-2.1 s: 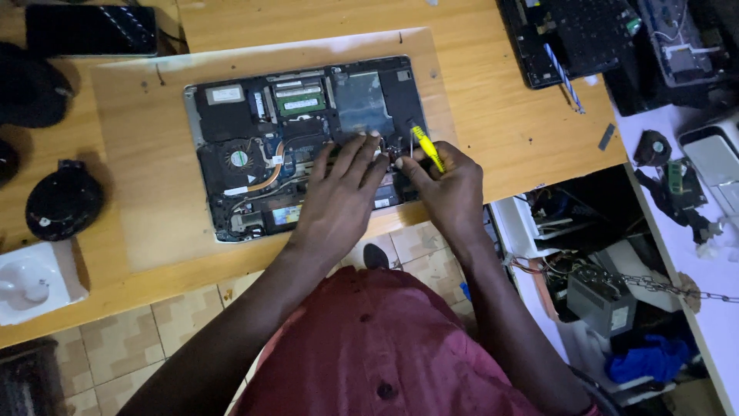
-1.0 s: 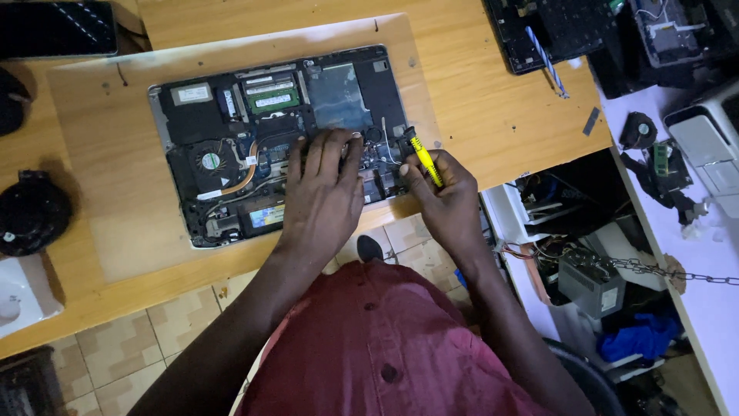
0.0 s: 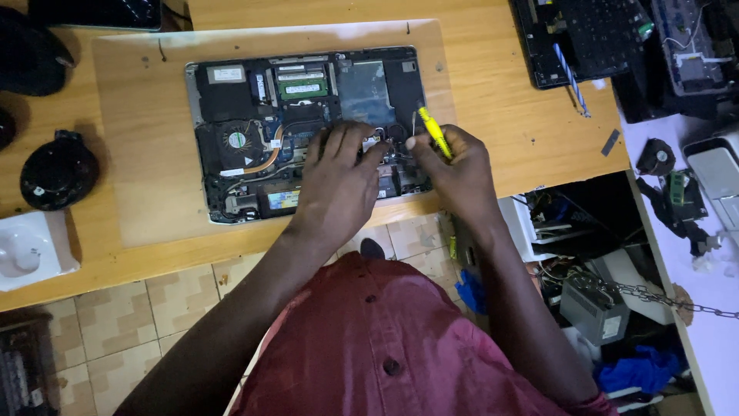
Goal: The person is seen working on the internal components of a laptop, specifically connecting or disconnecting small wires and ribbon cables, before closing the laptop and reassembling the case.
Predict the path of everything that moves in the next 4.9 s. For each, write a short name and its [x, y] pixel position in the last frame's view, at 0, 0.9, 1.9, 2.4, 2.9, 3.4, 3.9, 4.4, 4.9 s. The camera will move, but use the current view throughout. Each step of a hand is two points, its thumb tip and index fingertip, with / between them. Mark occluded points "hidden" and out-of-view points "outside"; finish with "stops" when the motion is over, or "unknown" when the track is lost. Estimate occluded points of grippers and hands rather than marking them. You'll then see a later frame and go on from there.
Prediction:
yellow screwdriver: [435, 132] [468, 139] [441, 139] [450, 152] [436, 182] [457, 163] [408, 129] [445, 125] [444, 131]
left hand: [372, 175]/[385, 146] [402, 150]/[397, 144] [417, 162]/[403, 142] [419, 159]/[414, 155] [413, 163]/[413, 155] [414, 175]/[405, 157] [381, 159]/[383, 134] [385, 153]/[380, 143] [388, 157]/[387, 152]
right hand: [414, 141]/[415, 147] [451, 149]/[447, 154] [429, 167]/[435, 159] [431, 169]/[429, 161] [433, 184]/[425, 173] [445, 162]/[432, 161] [393, 145]/[397, 140] [423, 149]/[431, 148] [415, 147]/[423, 148]

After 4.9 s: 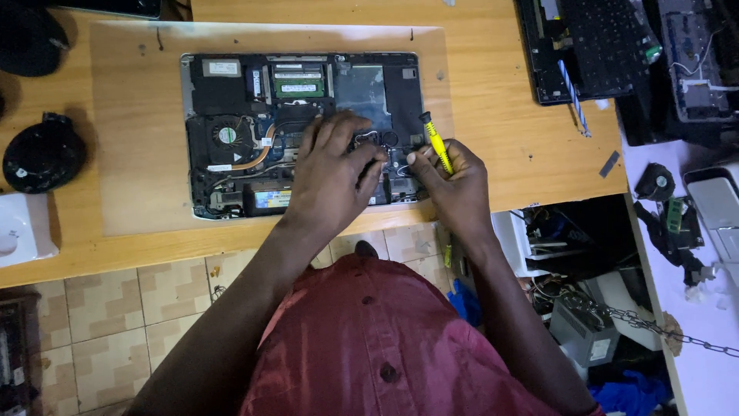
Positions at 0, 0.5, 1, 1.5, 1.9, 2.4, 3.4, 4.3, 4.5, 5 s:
yellow screwdriver: [438, 143] [423, 147] [434, 142] [426, 145] [399, 150] [423, 135] [408, 140] [426, 124] [412, 128] [425, 134]
left hand: [379, 165]/[379, 159] [376, 181]/[383, 160] [374, 178]/[377, 154] [390, 175]/[383, 145] [390, 182]/[387, 170] [386, 188]/[390, 173] [381, 190]/[392, 169] [376, 171]/[377, 150] [382, 170]/[381, 160] [398, 160]/[396, 151]
right hand: [407, 157]/[416, 158] [402, 163]/[413, 158] [419, 150]/[417, 158] [398, 154]/[403, 156] [400, 161]/[406, 153] [404, 155]/[402, 151] [400, 151]/[402, 152] [420, 137]/[414, 146] [406, 139]/[396, 142] [400, 152]/[401, 152]

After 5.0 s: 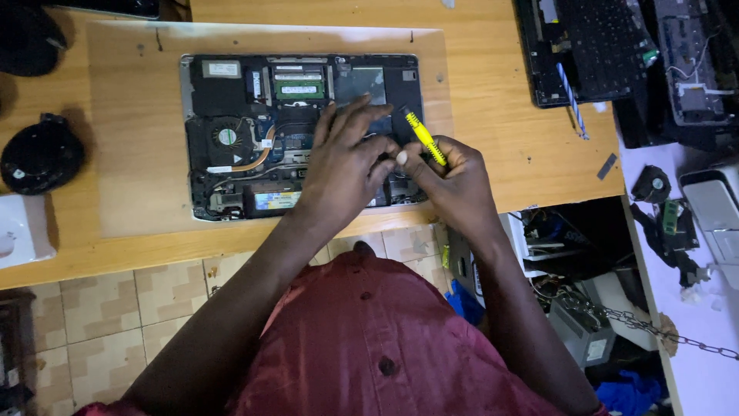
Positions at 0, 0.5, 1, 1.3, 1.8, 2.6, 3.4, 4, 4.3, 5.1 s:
yellow screwdriver: [424, 138] [409, 146] [399, 149] [396, 153] [415, 146] [401, 142] [409, 145] [407, 139] [410, 141] [400, 135]
left hand: [396, 162]/[395, 154] [390, 190]/[385, 170] [384, 184]/[380, 165] [384, 180]/[379, 166] [382, 177]/[377, 164] [379, 182]/[377, 161] [382, 182]/[391, 165] [381, 182]/[392, 165] [383, 178]/[388, 165] [375, 179]/[382, 170]
right hand: [399, 155]/[400, 155] [393, 170]/[394, 157] [398, 166]/[390, 142] [395, 171]/[390, 155] [410, 161]/[411, 161] [397, 153]/[399, 151] stops

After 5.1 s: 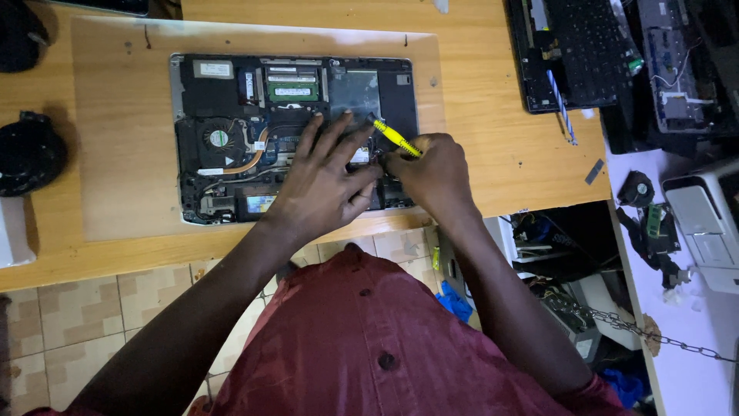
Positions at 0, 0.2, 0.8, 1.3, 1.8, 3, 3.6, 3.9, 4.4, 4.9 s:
dark grey Dell laptop: [294, 138] [293, 137] [295, 137] [296, 136] [295, 136] [296, 137] [297, 143] [305, 149] [303, 58] [299, 106]
yellow screwdriver: [395, 138] [395, 135] [404, 138] [399, 138] [398, 134] [430, 117] [430, 91] [445, 67] [549, 11] [479, 146]
left hand: [370, 181]/[377, 173] [369, 183]/[377, 172] [370, 182]/[380, 170] [369, 180]/[380, 169] [369, 182]/[377, 170] [229, 157]/[159, 132] [198, 101]/[187, 150] [192, 105]/[194, 154] [134, 75]/[81, 28] [198, 182]/[155, 139]
right hand: [394, 158]/[398, 157] [393, 161]/[400, 163] [401, 158]/[399, 167] [402, 157]/[400, 168] [403, 157]/[407, 159] [440, 131]/[430, 142] [438, 101]/[424, 120] [417, 77]/[425, 98] [487, 37]/[499, 2] [438, 172]/[465, 167]

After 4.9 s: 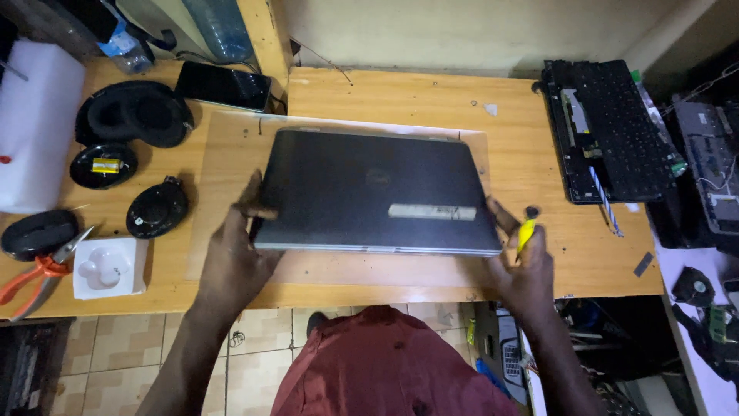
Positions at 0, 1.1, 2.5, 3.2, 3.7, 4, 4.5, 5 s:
yellow screwdriver: [527, 232] [492, 236] [493, 235] [491, 241] [439, 197] [405, 192] [430, 197] [414, 254]
left hand: [292, 243]/[271, 209] [367, 272]/[373, 262] [255, 138]/[277, 127] [263, 90]/[287, 102] [397, 221]/[365, 172] [397, 227]/[390, 185] [374, 222]/[373, 189] [300, 132]/[253, 113]
right hand: [487, 251]/[513, 249] [452, 272]/[489, 256] [461, 276]/[492, 256] [465, 275]/[492, 267] [427, 212]/[448, 208] [402, 207]/[412, 197] [416, 213]/[430, 179] [391, 302]/[406, 235]

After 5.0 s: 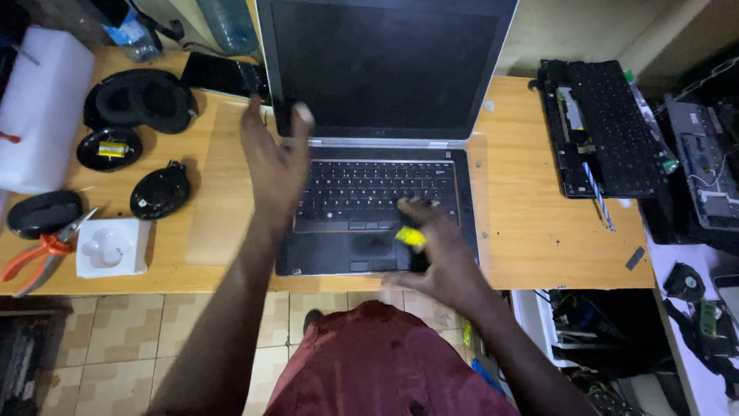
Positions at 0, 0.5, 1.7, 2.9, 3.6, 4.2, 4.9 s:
dark grey Dell laptop: [375, 173] [377, 173] [377, 205] [398, 190] [408, 179] [408, 179] [408, 186]
yellow screwdriver: [410, 237] [396, 245] [491, 196] [514, 192] [482, 183] [425, 194] [547, 150]
left hand: [302, 113]/[257, 94] [219, 86]/[262, 82] [323, 223]/[272, 183] [342, 169]/[307, 181] [382, 163]/[354, 144] [406, 210]/[406, 199] [355, 251]/[331, 192]
right hand: [387, 283]/[402, 218] [376, 249]/[398, 246] [485, 209]/[490, 207] [507, 200]/[499, 216] [471, 203]/[472, 200] [435, 214]/[426, 215] [551, 168]/[573, 166]

